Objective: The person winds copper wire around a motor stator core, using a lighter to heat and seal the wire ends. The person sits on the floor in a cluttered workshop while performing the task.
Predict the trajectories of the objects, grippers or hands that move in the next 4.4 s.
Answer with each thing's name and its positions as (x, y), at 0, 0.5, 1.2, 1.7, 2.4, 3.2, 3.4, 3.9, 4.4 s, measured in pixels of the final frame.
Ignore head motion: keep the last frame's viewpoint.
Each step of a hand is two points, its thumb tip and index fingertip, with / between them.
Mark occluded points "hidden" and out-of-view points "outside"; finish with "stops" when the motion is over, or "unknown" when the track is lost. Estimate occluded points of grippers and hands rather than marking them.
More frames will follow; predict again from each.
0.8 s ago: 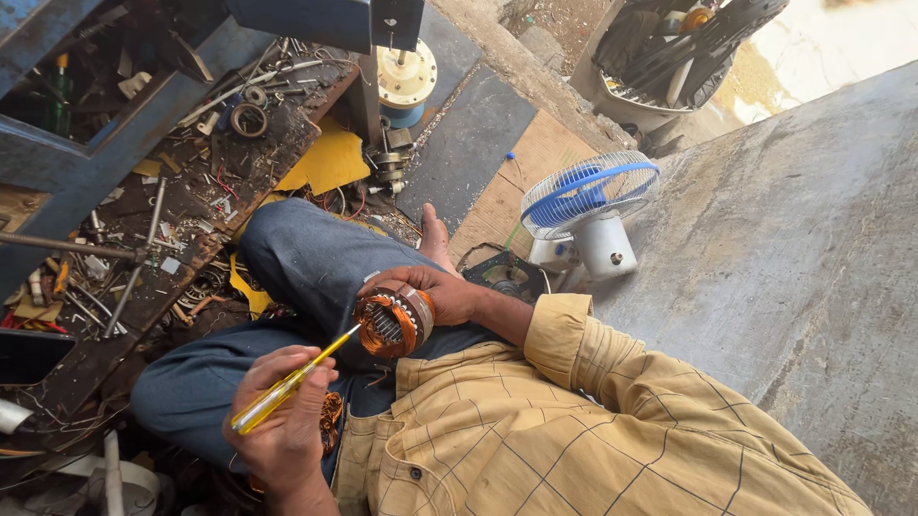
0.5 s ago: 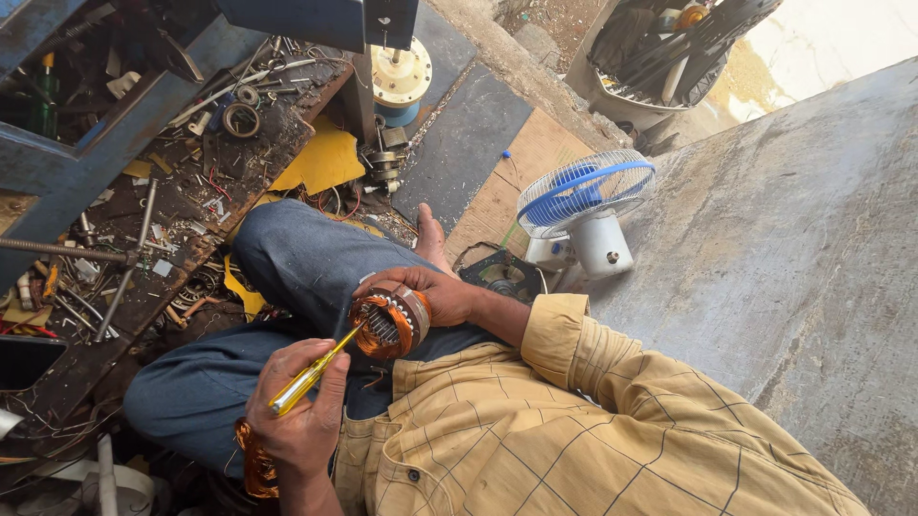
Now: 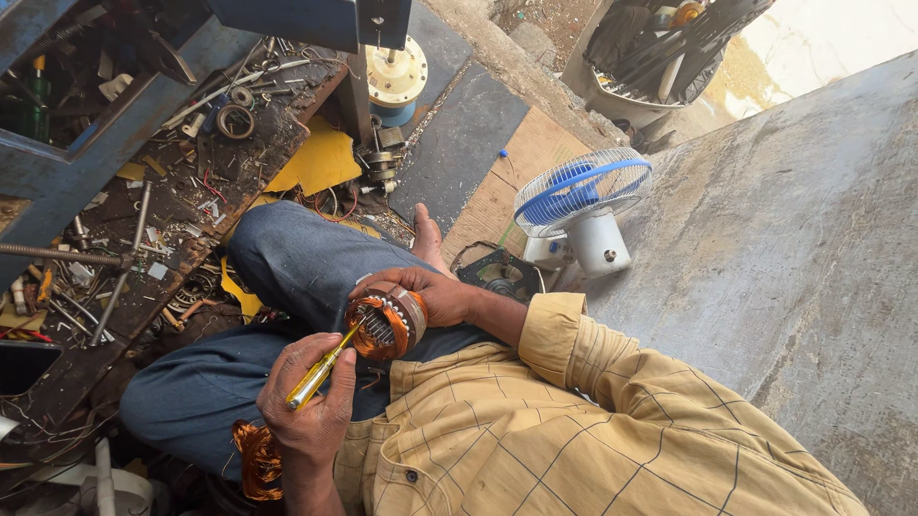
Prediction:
motor stator with copper windings: (386, 322) (387, 321) (386, 319) (398, 282) (395, 311) stops
yellow-handled screwdriver: (318, 371) (327, 375) (331, 375) (313, 344) (332, 378) (326, 366) (325, 359) (320, 368) (327, 371)
left hand: (349, 351)/(336, 340) (359, 344)/(349, 334) (361, 349)/(353, 338) (338, 317)/(326, 312) (349, 344)/(336, 342) (351, 339)/(341, 335) stops
right hand: (388, 309)/(354, 294) (390, 311)/(355, 293) (389, 309)/(354, 291) (390, 271)/(368, 257) (387, 297)/(365, 287) (387, 302)/(363, 294) (389, 304)/(364, 296) (387, 301)/(364, 291) (390, 294)/(365, 288)

